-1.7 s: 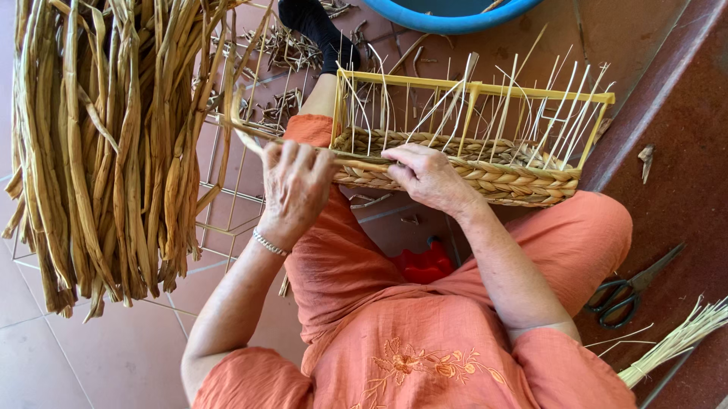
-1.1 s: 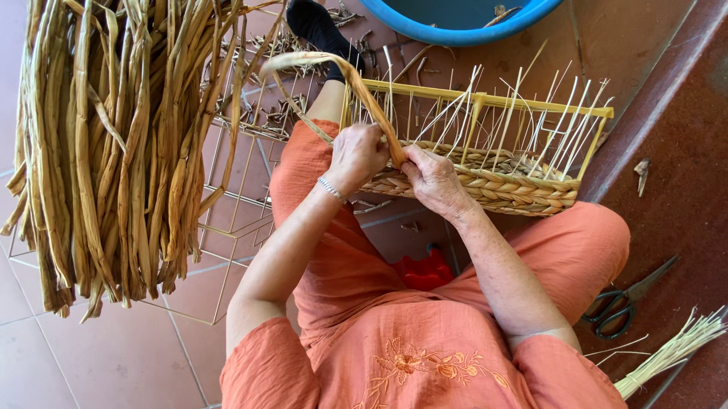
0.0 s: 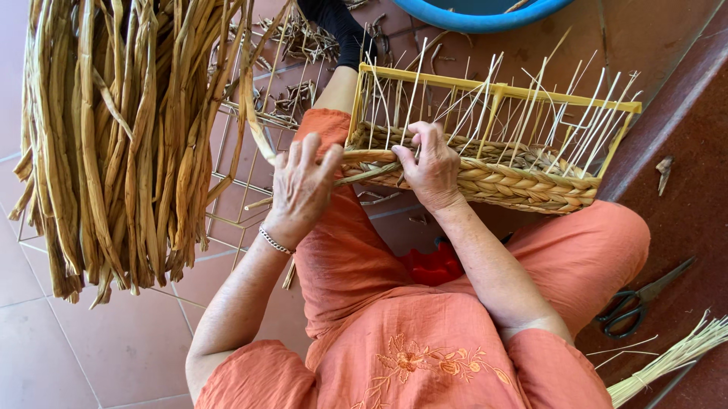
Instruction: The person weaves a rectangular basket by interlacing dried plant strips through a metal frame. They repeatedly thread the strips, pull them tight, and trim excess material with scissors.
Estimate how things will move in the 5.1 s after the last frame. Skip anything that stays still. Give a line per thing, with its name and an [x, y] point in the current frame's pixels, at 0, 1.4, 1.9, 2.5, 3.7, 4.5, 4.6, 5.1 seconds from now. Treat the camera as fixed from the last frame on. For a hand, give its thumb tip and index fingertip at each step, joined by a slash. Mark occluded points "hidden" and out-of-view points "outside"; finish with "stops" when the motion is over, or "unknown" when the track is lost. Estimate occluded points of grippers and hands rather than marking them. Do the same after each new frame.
rectangular woven basket on yellow metal frame: [483, 145] [487, 145] [488, 150] [497, 133] [500, 124] [495, 125] [501, 136] [511, 135]
flat pale dried plant strip: [259, 136] [262, 188] [334, 213] [344, 225] [365, 230] [364, 205] [374, 208] [377, 217]
short thin dried plant strip: [358, 176] [339, 138] [273, 155] [306, 183] [310, 187] [300, 187] [304, 190] [310, 190]
left hand: [331, 170]/[334, 156] [383, 184]/[385, 172] [361, 155]/[343, 145] [380, 163]/[371, 160] [378, 153]/[373, 152] [368, 149]/[366, 145] [375, 155]/[374, 153] [378, 161]/[373, 156]
right hand: [398, 146]/[412, 134] [385, 156]/[387, 156] [506, 155]/[503, 149] [607, 148]/[647, 126] [592, 152]/[654, 126] [549, 156]/[566, 140] [523, 156]/[516, 146] [522, 159]/[506, 157]

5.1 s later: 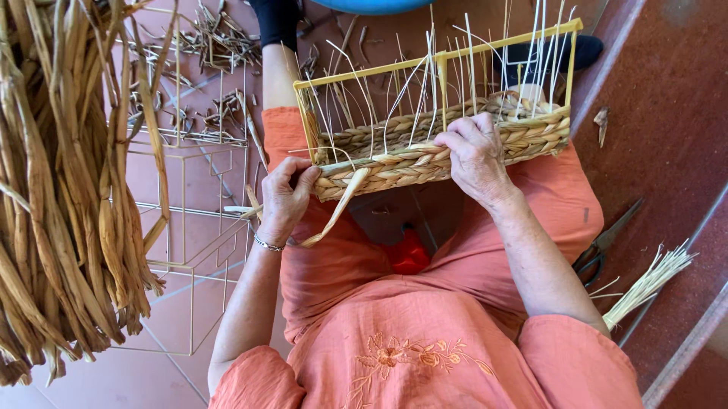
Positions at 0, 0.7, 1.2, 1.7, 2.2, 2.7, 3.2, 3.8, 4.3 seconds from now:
rectangular woven basket on yellow metal frame: [438, 119] [444, 122] [424, 136] [407, 142] [415, 126] [431, 120] [437, 117] [444, 120] [439, 125]
flat pale dried plant strip: [328, 225] [345, 232] [313, 245] [288, 250] [286, 243] [333, 220] [343, 212] [349, 207] [195, 173]
short thin dried plant strip: [253, 211] [329, 179] [287, 184] [262, 186] [264, 177] [252, 180] [259, 183] [272, 185] [307, 192]
long tan dried plant strip: [156, 142] [164, 147] [169, 150] [49, 187] [77, 204] [115, 168] [124, 148] [136, 152] [117, 149]
left hand: [317, 169]/[312, 165] [319, 180]/[311, 184] [189, 199]/[181, 200] [100, 195]/[111, 186] [133, 197]/[138, 217] [322, 182]/[318, 171] [356, 171]/[349, 164] [357, 223]/[342, 202] [272, 196]/[276, 180]
right hand: [454, 141]/[438, 142] [360, 156]/[364, 156] [357, 162]/[358, 154] [306, 208]/[297, 193] [312, 206]/[301, 192] [359, 174]/[358, 155] [365, 171]/[366, 169] [361, 156]/[364, 146] [353, 178]/[346, 167]

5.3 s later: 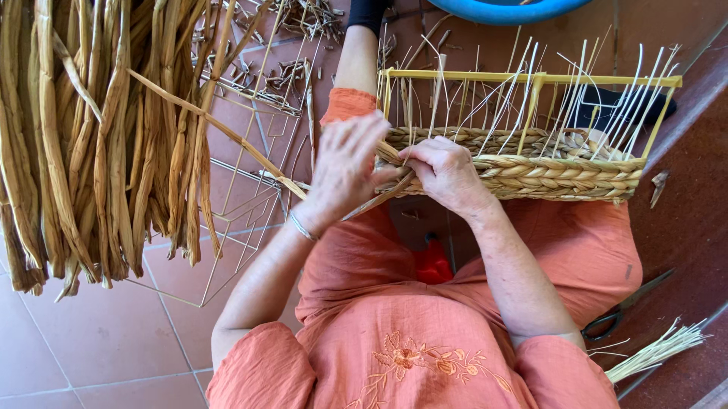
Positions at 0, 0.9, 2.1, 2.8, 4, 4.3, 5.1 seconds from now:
rectangular woven basket on yellow metal frame: [523, 139] [519, 139] [510, 148] [514, 138] [503, 137] [505, 138] [509, 140]
flat pale dried plant strip: [389, 153] [347, 165] [353, 182] [356, 175] [332, 184] [332, 182] [324, 156]
long tan dried plant strip: [227, 133] [360, 198] [434, 46] [397, 68] [478, 252] [546, 264] [486, 284]
left hand: [385, 169]/[384, 135] [344, 215]/[338, 203] [371, 131]/[379, 117] [347, 136]/[352, 141] [431, 238]/[426, 219] [386, 208]/[367, 183] [364, 155]/[364, 151]
right hand: [409, 161]/[404, 155] [393, 154]/[385, 144] [387, 157]/[381, 143] [399, 144]/[415, 99] [392, 151]/[390, 171] [402, 152]/[409, 150] [407, 159]/[423, 172]

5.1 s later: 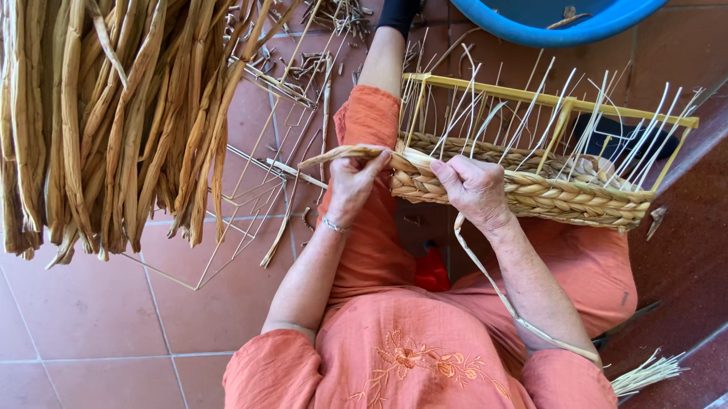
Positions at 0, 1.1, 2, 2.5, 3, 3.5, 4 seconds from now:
rectangular woven basket on yellow metal frame: [537, 157] [543, 157] [542, 154] [546, 154] [546, 154] [547, 153] [554, 158]
flat pale dried plant strip: [347, 152] [421, 106] [432, 183] [528, 133] [504, 85] [519, 163] [515, 217]
long tan dried plant strip: [500, 295] [446, 299] [468, 298] [464, 300] [465, 295] [467, 293] [484, 274]
left hand: [387, 156]/[388, 151] [409, 145]/[417, 141] [414, 137]/[414, 117] [420, 150]/[424, 141] [415, 150]/[421, 140] [416, 144]/[420, 138] [417, 174]/[429, 152]
right hand: [434, 164]/[447, 178] [429, 153]/[434, 144] [452, 191]/[456, 197] [491, 135]/[499, 136] [427, 152]/[435, 151] [433, 162]/[444, 161] [454, 186]/[456, 177]

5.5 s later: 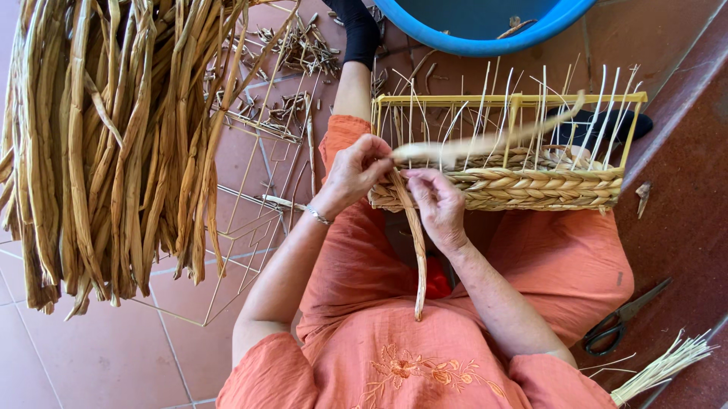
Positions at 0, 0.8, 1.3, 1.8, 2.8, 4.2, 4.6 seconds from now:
flat pale dried plant strip: [416, 239] [432, 230] [416, 239] [414, 235] [438, 175] hidden hidden
long tan dried plant strip: [489, 142] [497, 110] [515, 124] [541, 180] [564, 236] [466, 229] [442, 187]
left hand: [389, 163]/[385, 152] [388, 180]/[388, 173] [397, 157]/[394, 152] [392, 157]/[392, 152] [411, 153]/[399, 156] [409, 162]/[405, 149] [407, 162]/[412, 153]
right hand: [414, 180]/[413, 174] [405, 168]/[423, 164] [417, 182]/[436, 189] [456, 201]/[481, 190] [442, 178]/[454, 169] [436, 184]/[453, 186] [456, 196]/[465, 191]

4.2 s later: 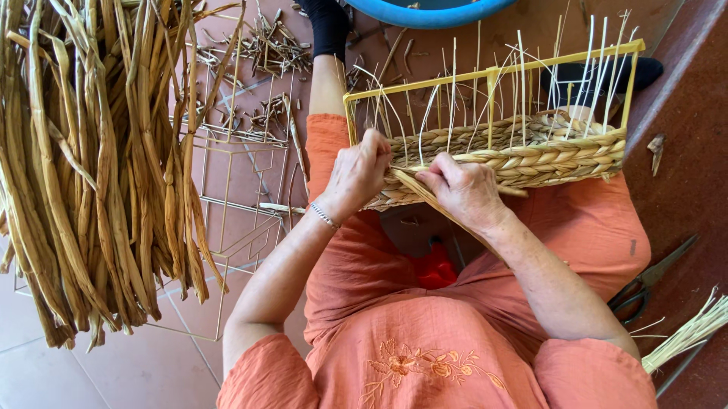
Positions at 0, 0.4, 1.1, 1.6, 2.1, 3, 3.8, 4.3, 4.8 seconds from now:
rectangular woven basket on yellow metal frame: [491, 131] [489, 133] [488, 132] [489, 131] [484, 133] [488, 133] [485, 138] [477, 139] [461, 137]
long tan dried plant strip: [455, 216] [423, 176] [434, 155] [543, 203] [540, 199] [460, 178] [479, 212] [474, 191] [463, 178]
long golden-brown dried plant strip: [191, 131] [191, 131] [191, 131] [191, 131] [191, 131] [191, 131] [191, 131] [191, 131] [166, 147]
left hand: [390, 154]/[384, 141] [390, 154]/[395, 143] [408, 164]/[411, 149] [404, 155]/[399, 137] [418, 152]/[410, 155] [420, 172]/[430, 150] [425, 144]/[416, 146] [246, 167]/[242, 160] [167, 190]/[165, 194]
right hand: [419, 173]/[437, 173] [438, 184]/[447, 178] [449, 162]/[455, 158] [437, 168]/[444, 160] [424, 187]/[441, 179] [446, 165]/[443, 160] [453, 177]/[475, 178] [464, 164]/[491, 166] [465, 167]/[485, 159]

